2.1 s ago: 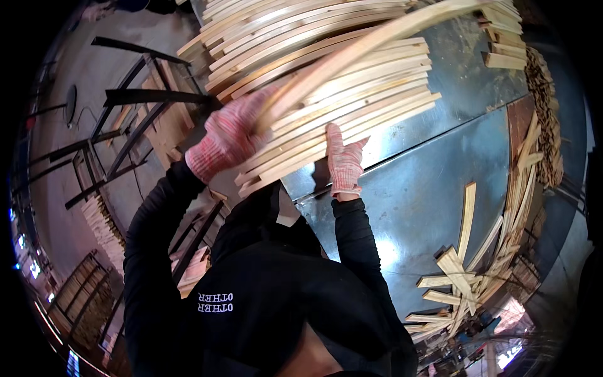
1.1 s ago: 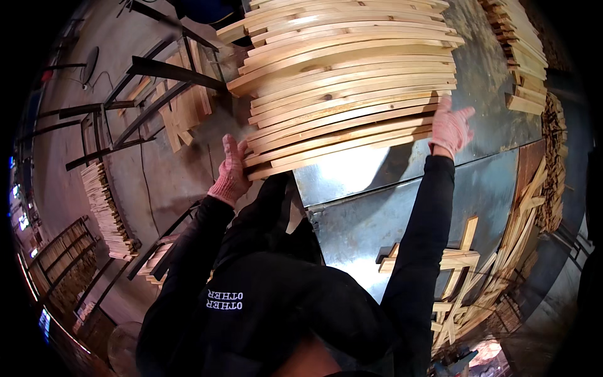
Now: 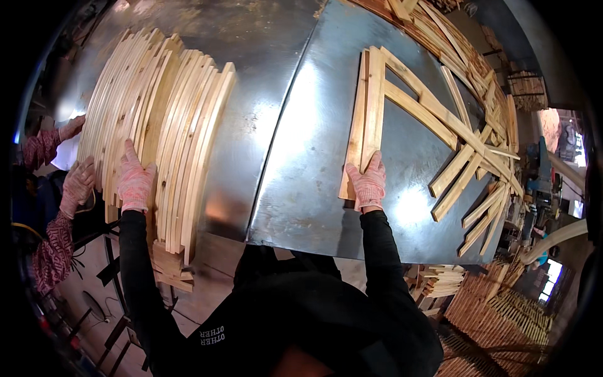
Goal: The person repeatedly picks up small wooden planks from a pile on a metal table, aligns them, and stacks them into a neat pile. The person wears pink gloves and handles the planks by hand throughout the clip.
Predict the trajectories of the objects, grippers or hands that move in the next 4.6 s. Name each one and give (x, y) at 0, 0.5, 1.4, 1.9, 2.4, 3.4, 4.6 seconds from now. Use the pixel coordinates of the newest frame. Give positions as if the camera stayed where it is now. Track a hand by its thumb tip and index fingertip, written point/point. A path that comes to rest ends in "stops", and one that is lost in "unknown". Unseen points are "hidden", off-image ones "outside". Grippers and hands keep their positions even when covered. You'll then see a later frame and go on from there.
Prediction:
small bunch of wooden planks: (371, 118) (382, 145) (349, 133) (306, 141) (304, 142) (307, 147) (317, 163)
curved wooden plank: hidden hidden (327, 117) (349, 124) (345, 141) (390, 147) (350, 161)
flat wooden plank: hidden hidden (451, 175) (440, 198) stops
left hand: (149, 167)/(126, 140) (352, 211)/(347, 203) (327, 175)/(331, 159) (322, 181)/(317, 180) (306, 185)/(308, 181) (297, 215)/(271, 199) (291, 214)/(309, 204)
right hand: (349, 167)/(380, 156) (373, 151)/(385, 141) (381, 188)/(383, 175) (357, 179)/(352, 162) (355, 188)/(341, 179) (373, 203)/(388, 181) (357, 191)/(349, 179)

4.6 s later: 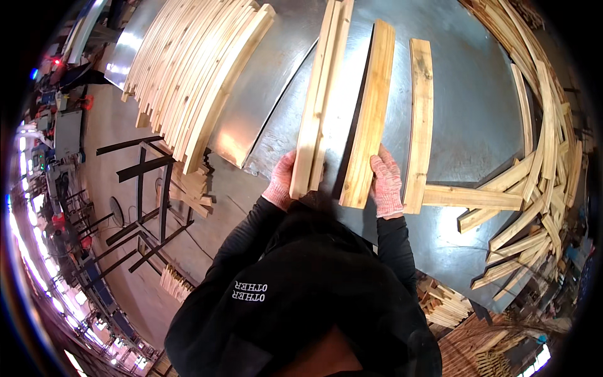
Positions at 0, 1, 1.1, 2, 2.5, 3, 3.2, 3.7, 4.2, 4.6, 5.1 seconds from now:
small bunch of wooden planks: (320, 99) (240, 65) (240, 64) (232, 74) stops
curved wooden plank: (370, 115) (253, 78) stops
bundle of wooden planks: (419, 124) (405, 125) (411, 135) (469, 161) (478, 152) (470, 150) (465, 153) (476, 147) (462, 142) (463, 147) (427, 97)
flat wooden plank: (468, 198) (468, 198) (468, 198) (478, 152) (469, 170) (462, 165) hidden hidden hidden hidden hidden
pair of wooden planks: hidden hidden hidden (542, 117) (542, 117) (535, 122) (512, 143) (443, 132) hidden hidden hidden
pair of wooden planks: hidden hidden hidden hidden hidden hidden hidden (551, 173) (528, 151) (537, 189) (471, 170)
left hand: (290, 151)/(316, 150) (217, 138)/(197, 117) (216, 137)/(194, 120) (414, 209)/(415, 192) (452, 186)/(443, 180) (447, 183)/(436, 178) (444, 178)/(433, 174) (435, 159)/(434, 161) (435, 173)/(425, 159) (438, 171)/(429, 157) (387, 145)/(365, 116)
right hand: (376, 155)/(373, 141) (372, 159)/(400, 145) (385, 165)/(400, 153) (479, 167)/(477, 153) (527, 132)/(544, 133) (516, 147)/(532, 145) (516, 176)/(502, 160) (447, 203)/(463, 180) (516, 179)/(529, 170) (512, 203)/(520, 208) (460, 164)/(449, 151)

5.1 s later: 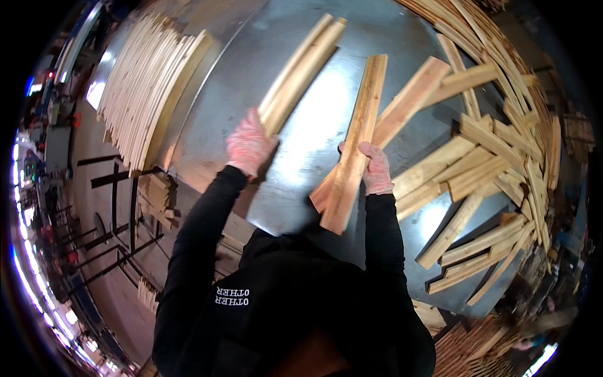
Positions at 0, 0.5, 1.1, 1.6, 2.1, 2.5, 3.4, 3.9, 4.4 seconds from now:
bundle of wooden planks: (294, 80) (308, 90) (272, 106) (208, 103) (198, 113) (199, 114) (177, 108) stops
pair of wooden planks: (360, 143) (319, 99) hidden hidden hidden hidden hidden hidden hidden
bundle of wooden planks: hidden hidden hidden hidden hidden hidden (391, 128) (386, 152) (376, 146)
curved wooden plank: hidden hidden hidden hidden hidden hidden (432, 97) (416, 123) (432, 109)
left hand: (277, 137)/(253, 114) (284, 165)/(262, 123) (250, 147)/(254, 142) (171, 147)/(164, 137) (145, 165)/(137, 172) (141, 178)/(148, 180) (352, 128)/(366, 147) (363, 162)/(374, 183) (353, 175)/(354, 172)
right hand: (362, 145)/(353, 136) (296, 125)/(315, 132) (263, 140)/(281, 119) (184, 156)/(213, 129) (176, 164)/(196, 141) (174, 175)/(170, 169) (396, 156)/(405, 149) (404, 150)/(428, 135) (428, 137)/(436, 128)

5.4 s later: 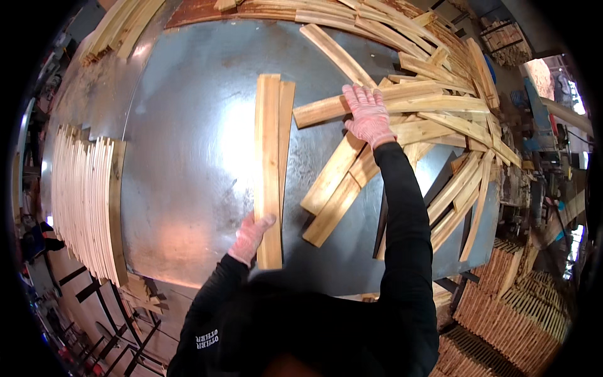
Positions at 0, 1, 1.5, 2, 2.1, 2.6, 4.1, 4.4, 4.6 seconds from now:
bundle of wooden planks: (270, 170) (207, 174) (210, 182) (200, 205) (192, 204) (196, 161) (109, 207) (99, 201) (85, 192)
curved wooden plank: (363, 102) (198, 175) (202, 182) hidden hidden hidden hidden hidden hidden
few wooden planks: hidden (380, 91) (315, 111) (217, 144) (230, 167) (222, 150) hidden hidden hidden
left hand: (270, 217)/(268, 211) (224, 236)/(227, 231) (238, 226)/(233, 215) (226, 230)/(223, 216) (224, 231)/(215, 212) (209, 225)/(172, 204) (116, 244)/(120, 232) (103, 241)/(107, 249) (82, 237)/(79, 245)
right hand: (344, 122)/(343, 88) (369, 108)/(372, 71) (308, 116)/(303, 104) (201, 156)/(228, 137) (208, 152)/(218, 154) (209, 150)/(229, 151) (127, 236)/(132, 214) (117, 232)/(122, 219) (105, 225)/(109, 213)

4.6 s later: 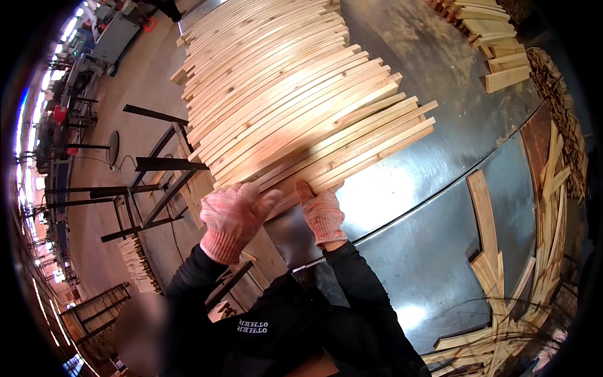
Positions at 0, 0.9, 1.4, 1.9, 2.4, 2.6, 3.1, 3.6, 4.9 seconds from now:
bundle of wooden planks: (344, 151) (313, 146) stops
bundle of wooden planks: hidden (453, 282) (455, 276) (446, 292) (460, 293) (451, 298) (434, 301) (442, 300) (459, 298)
flat wooden plank: (484, 221) (484, 221) (456, 312) (457, 311) (443, 279) hidden hidden hidden hidden
curved wooden plank: hidden (508, 309) (508, 309) (508, 309) (510, 268) (490, 275) (445, 310) hidden hidden
long curved wooden plank: hidden (522, 323) (522, 323) (522, 323) (522, 323) (522, 323) (522, 323) (497, 313) (490, 315)
left hand: (279, 192)/(254, 185) (357, 247)/(358, 217) (445, 258)/(440, 270) (425, 286)/(421, 283) (424, 307)/(421, 294) (421, 310)/(418, 296) (415, 306)/(414, 296) (416, 300)/(418, 293) (434, 303)/(430, 286)
right hand: (301, 187)/(314, 178) (437, 280)/(457, 264) (396, 331)/(431, 323) (445, 323)/(446, 304) (494, 280)/(519, 260) (483, 289)/(502, 271) (447, 285)/(457, 270) (475, 282)/(485, 266) (452, 318)/(467, 311)

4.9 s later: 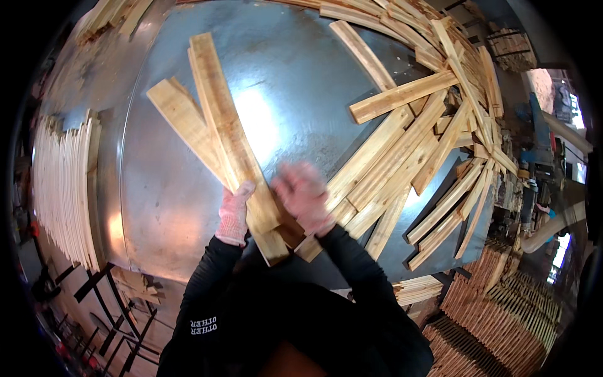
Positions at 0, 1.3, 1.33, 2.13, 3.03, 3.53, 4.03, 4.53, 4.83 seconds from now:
bundle of wooden planks: (231, 156) (216, 145) (218, 146) (150, 185) (96, 194) stops
bundle of wooden planks: hidden hidden hidden hidden (356, 178) (315, 194) (326, 164) (324, 173) (304, 180)
flat wooden plank: hidden hidden hidden hidden (395, 96) (391, 99) (342, 146) hidden hidden
left hand: (247, 182)/(241, 173) (226, 215)/(185, 188) (228, 215)/(187, 188) (146, 223)/(156, 210) (232, 215)/(218, 180) (316, 227)/(317, 224) (331, 198)/(327, 185) (305, 211)/(313, 207) (301, 220)/(301, 215)
right hand: (284, 174)/(297, 150) (239, 214)/(238, 211) (243, 215)/(241, 209) (161, 202)/(186, 165) (323, 200)/(355, 197) (385, 125)/(403, 119) (419, 139)/(445, 153) (318, 249)/(335, 227) (342, 219)/(348, 199)

